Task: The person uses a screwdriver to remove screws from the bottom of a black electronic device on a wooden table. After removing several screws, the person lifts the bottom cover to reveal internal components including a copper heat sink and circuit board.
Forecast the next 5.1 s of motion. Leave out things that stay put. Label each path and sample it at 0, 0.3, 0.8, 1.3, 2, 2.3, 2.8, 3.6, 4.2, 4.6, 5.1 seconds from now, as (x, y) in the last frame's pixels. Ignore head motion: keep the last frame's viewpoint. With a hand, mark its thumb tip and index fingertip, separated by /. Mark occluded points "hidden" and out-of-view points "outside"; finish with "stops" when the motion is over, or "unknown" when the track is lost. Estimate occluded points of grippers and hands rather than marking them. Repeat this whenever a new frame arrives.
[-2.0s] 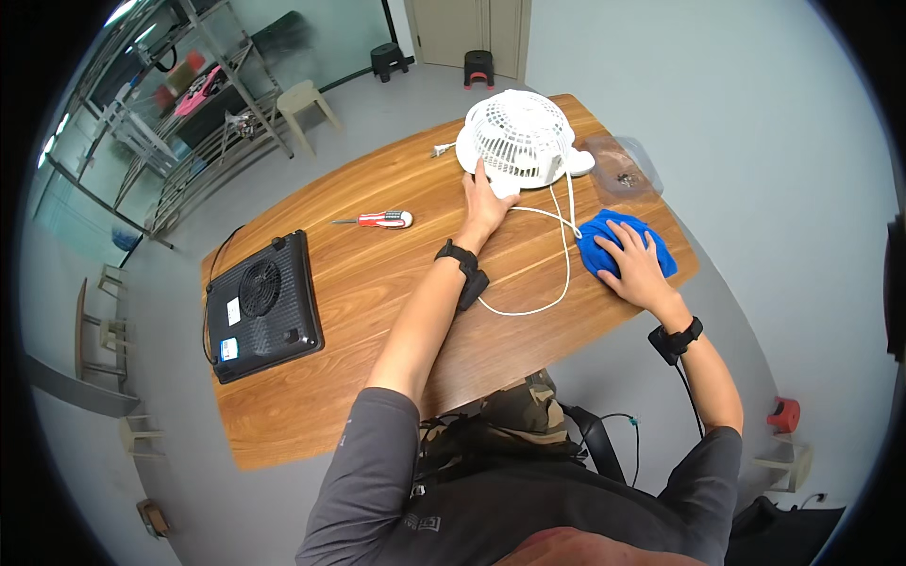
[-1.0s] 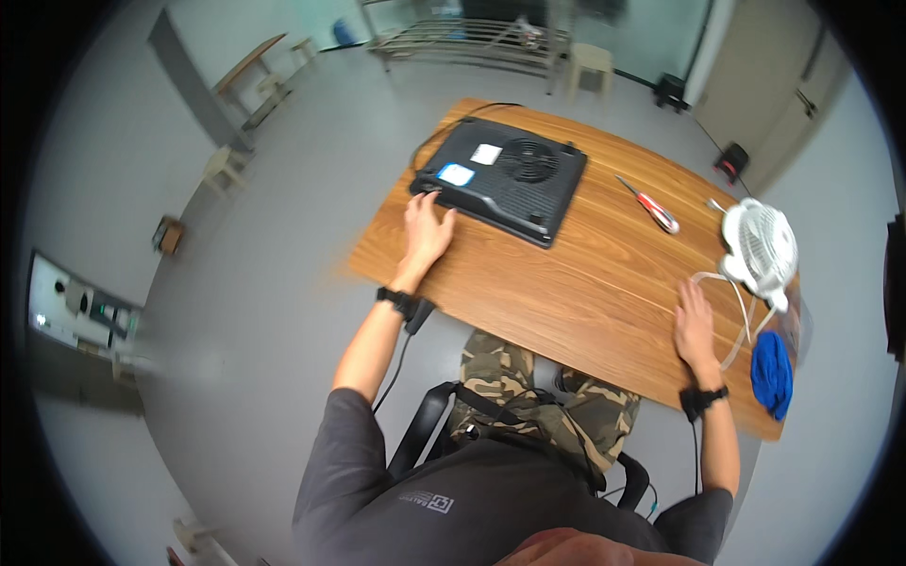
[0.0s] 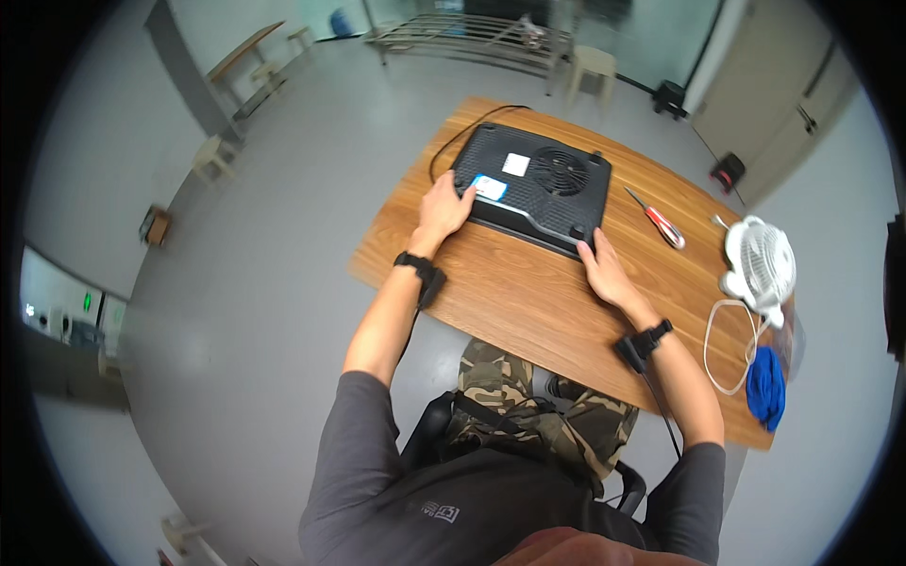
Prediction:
black laptop cooling pad: (532, 185) (557, 208) (560, 260) (571, 265) (564, 264) (579, 278) (589, 292) (607, 301) stops
red and white screwdriver: (657, 219) (657, 219) (657, 219) (654, 209) (712, 269) (717, 344) (702, 394) (686, 389) (688, 389) (688, 388) (687, 376)
left hand: (473, 188)/(448, 173) (494, 215)/(465, 191) (484, 263)/(460, 234) (490, 278)/(468, 248) (494, 248)/(474, 213) (509, 269)/(488, 226) (515, 286)/(499, 241) (589, 315)/(597, 288) (666, 404)/(676, 384) (665, 397)/(671, 379) (664, 389)/(669, 369)
right hand: (579, 243)/(598, 231) (595, 281)/(621, 258) (636, 341)/(634, 324) (662, 237)/(673, 226) (723, 290)/(725, 279) (734, 338)/(733, 332) (709, 391)/(717, 381) (676, 391)/(697, 388) (677, 392)/(701, 392) (682, 395)/(700, 384) (682, 384)/(704, 374)

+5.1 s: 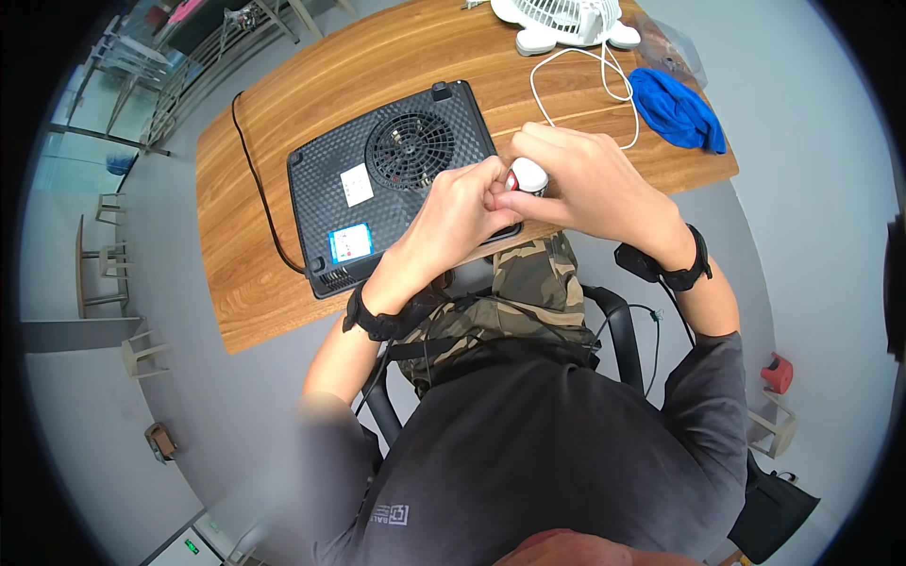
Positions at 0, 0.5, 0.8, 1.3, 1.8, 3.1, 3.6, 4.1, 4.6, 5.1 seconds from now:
left hand: (518, 210)/(500, 189) (515, 213)/(499, 195) (517, 218)/(512, 189) (515, 215)/(504, 194) (524, 220)/(506, 196) (533, 214)/(511, 186) (533, 220)/(506, 194) (533, 214)/(514, 187) (529, 216)/(504, 190) (537, 215)/(514, 184)
right hand: (504, 200)/(527, 166) (513, 205)/(533, 168) (508, 217)/(517, 182) (511, 213)/(520, 176) (520, 215)/(529, 185) (527, 194)/(534, 158) (525, 201)/(539, 167) (535, 201)/(536, 169) (532, 199)/(537, 168) (538, 194)/(534, 161)

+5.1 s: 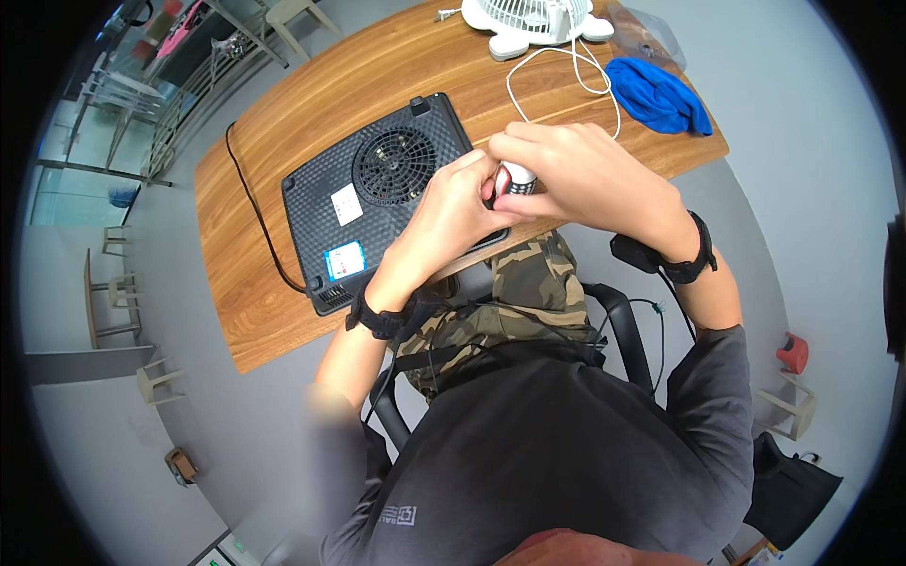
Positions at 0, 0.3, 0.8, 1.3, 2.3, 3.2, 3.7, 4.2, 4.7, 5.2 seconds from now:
red and white screwdriver: (510, 183) (505, 191) (510, 186) (514, 184) (521, 187) (446, 59) (443, 54) (438, 57) (444, 54) (446, 54)
left hand: (518, 218)/(492, 190) (510, 213)/(497, 193) (499, 231)/(491, 212) (513, 219)/(494, 199) (494, 229)/(493, 216) (275, 277)/(276, 283) (259, 295)/(255, 288) (255, 274)/(251, 266) (357, 137)/(354, 130) (408, 117)/(406, 108)
right hand: (513, 197)/(506, 166) (511, 203)/(507, 169) (511, 202)/(511, 167) (509, 198)/(522, 163) (520, 192)/(525, 154) (440, 48)/(457, 22) (434, 44)/(451, 21) (428, 51)/(448, 28) (434, 46)/(455, 26) (435, 48)/(457, 26)

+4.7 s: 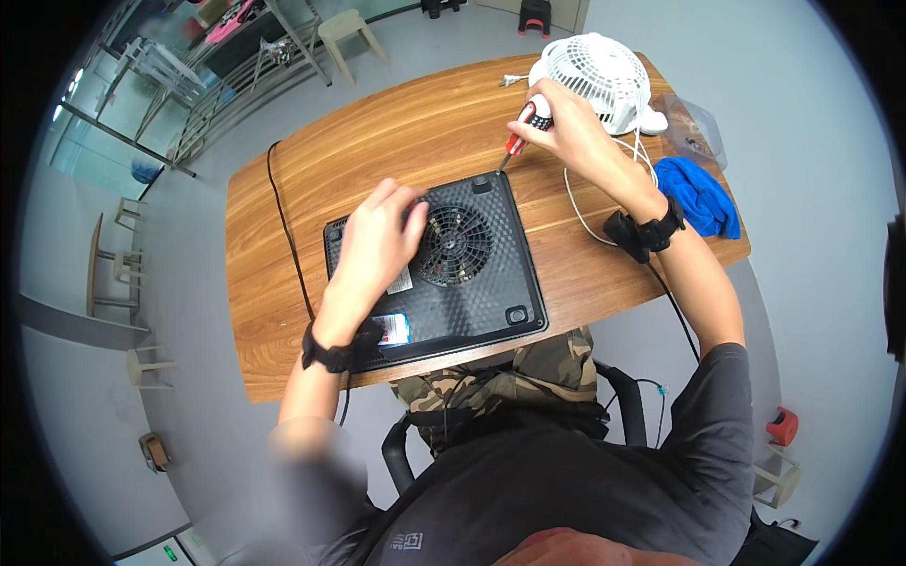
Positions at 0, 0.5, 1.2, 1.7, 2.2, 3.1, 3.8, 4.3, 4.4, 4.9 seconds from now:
red and white screwdriver: (520, 137) (521, 137) (494, 130) (492, 136) (492, 133) (498, 129) (496, 129) (515, 126) (518, 125) (524, 124)
left hand: (421, 207)/(418, 198) (471, 193)/(469, 181) (495, 142)/(482, 131) (496, 152)/(485, 140) (506, 158)/(488, 144) (494, 165)/(487, 151) (483, 168)/(485, 158) (494, 174)/(485, 169) (492, 169)/(487, 165) (497, 173)/(492, 168)
right hand: (512, 128)/(536, 109) (512, 129)/(536, 109) (482, 136)/(490, 106) (480, 135)/(501, 111) (481, 134)/(509, 122) (484, 124)/(505, 112) (481, 124)/(502, 117) (501, 113)/(517, 108) (504, 112)/(520, 107) (510, 113)/(530, 103)

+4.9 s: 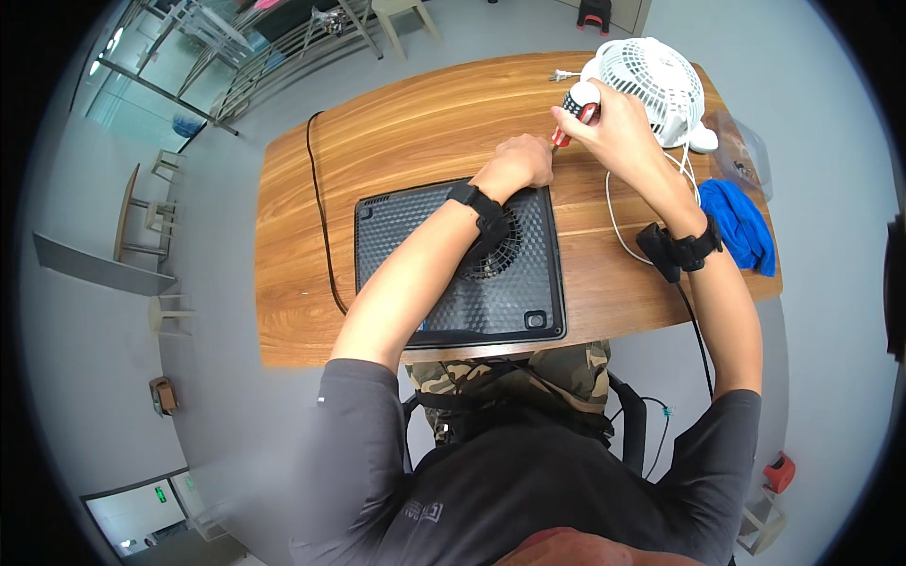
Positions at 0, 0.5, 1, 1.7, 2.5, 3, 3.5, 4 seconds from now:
red and white screwdriver: (568, 126) (553, 134) (548, 136) (551, 136) (540, 124) stops
left hand: (537, 170)/(533, 165) (532, 168)/(526, 168) (529, 161)/(528, 161) (530, 161)/(530, 159) (545, 150)/(534, 135) (548, 144)/(535, 139) (551, 146)/(539, 131) (553, 153)/(539, 134)
right hand: (554, 112)/(576, 105) (538, 119)/(560, 114) (533, 126)/(555, 117) (533, 125)/(558, 119) (531, 129)/(556, 109) (532, 129)/(554, 104) (535, 127)/(557, 102) (527, 122)/(552, 95)

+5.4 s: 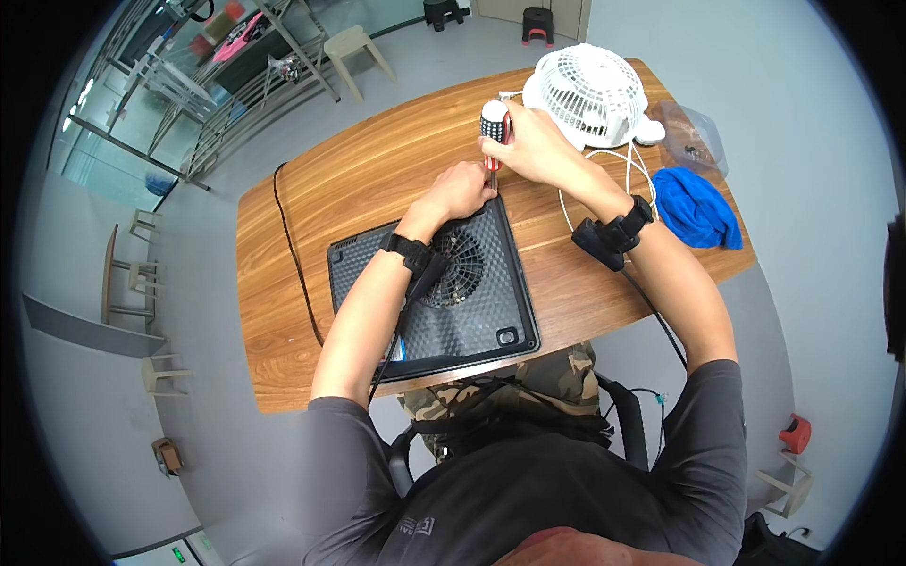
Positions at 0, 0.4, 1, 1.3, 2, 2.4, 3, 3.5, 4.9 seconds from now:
red and white screwdriver: (493, 146) (494, 145) (493, 153) (492, 149) (508, 138) (521, 140) (498, 152) stops
right hand: (483, 140)/(497, 123) (486, 142)/(498, 130) (480, 154)/(491, 135) (475, 151)/(490, 135) (501, 135)/(508, 115) (512, 140)/(519, 120) (493, 151)/(501, 132) (488, 155)/(496, 135) (480, 148)/(492, 127)

